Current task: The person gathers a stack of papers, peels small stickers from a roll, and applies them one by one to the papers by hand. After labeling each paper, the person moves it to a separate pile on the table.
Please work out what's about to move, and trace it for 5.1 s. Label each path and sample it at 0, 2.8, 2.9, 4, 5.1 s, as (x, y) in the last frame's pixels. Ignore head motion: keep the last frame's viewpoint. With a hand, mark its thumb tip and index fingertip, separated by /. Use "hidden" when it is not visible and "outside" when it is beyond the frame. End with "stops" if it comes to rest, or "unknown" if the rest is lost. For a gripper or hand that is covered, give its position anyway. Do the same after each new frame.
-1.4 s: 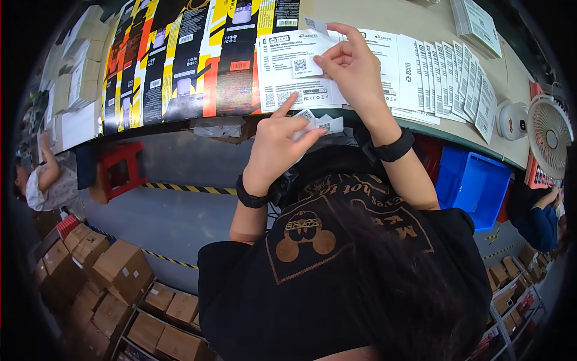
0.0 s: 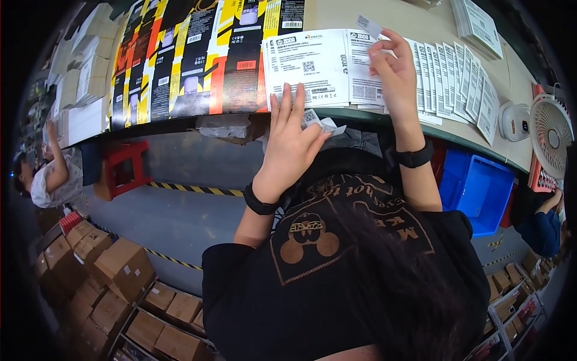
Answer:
strip of QR stickers: (320, 124) hidden hidden (295, 122) (285, 121)
white printed paper sheet: (311, 69) (381, 66) stops
right hand: (368, 52)/(376, 29) (286, 62)/(291, 60) (286, 62)/(292, 61) (297, 57)/(306, 61) unknown

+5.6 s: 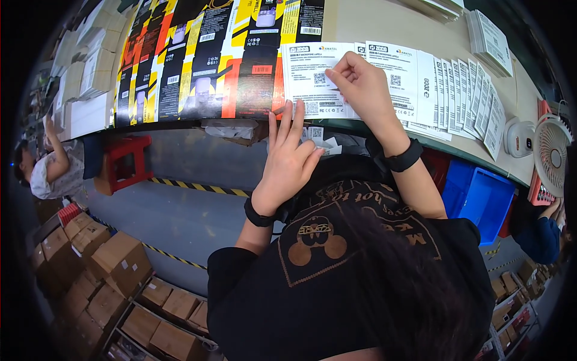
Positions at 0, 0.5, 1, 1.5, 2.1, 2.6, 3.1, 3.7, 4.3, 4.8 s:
strip of QR stickers: (321, 139) (324, 143) (326, 144) (332, 152) (319, 168) (345, 169) (345, 162) (346, 154) (331, 153) (335, 157)
white printed paper sheet: (320, 80) (321, 81) (320, 80) (322, 80) (325, 83) (413, 81) stops
white printed paper sheet: hidden hidden hidden hidden hidden (376, 126) (376, 126) (376, 126) (376, 126) (359, 107)
small QR code sticker: (324, 79) (326, 79) (325, 78) (326, 78) (332, 80) (416, 81) stops
small QR code sticker: hidden hidden hidden hidden hidden hidden hidden hidden (358, 154) (373, 112)
left hand: (320, 149)/(304, 153) (324, 153)/(309, 157) (325, 154)/(308, 158) (331, 164)/(316, 165) (319, 177)/(310, 176) (335, 180)/(321, 185) (357, 167)/(351, 161) (341, 153)/(337, 143) (314, 147)/(315, 141) (338, 168)/(325, 168)
right hand: (326, 72)/(338, 77) (330, 77)/(358, 70) (336, 85)/(357, 75) (338, 102)/(358, 79) (320, 154)/(309, 112) (375, 162)/(386, 113) (371, 172)/(372, 165) (376, 158)/(378, 146) (371, 158)/(377, 153) (387, 107)/(387, 103)

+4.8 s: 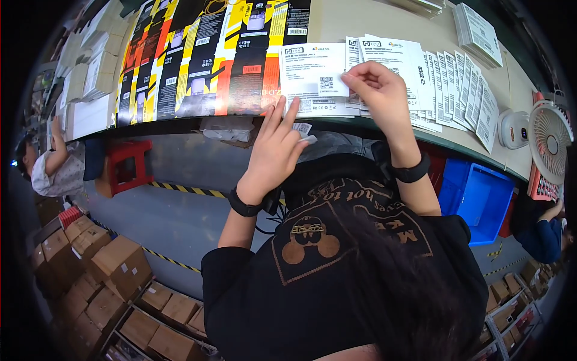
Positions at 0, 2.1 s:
strip of QR stickers: (303, 132) (295, 121)
white printed paper sheet: (316, 79) (298, 71)
small QR code sticker: (332, 84) (305, 74)
right hand: (344, 78)/(345, 76) (309, 70)/(317, 66)

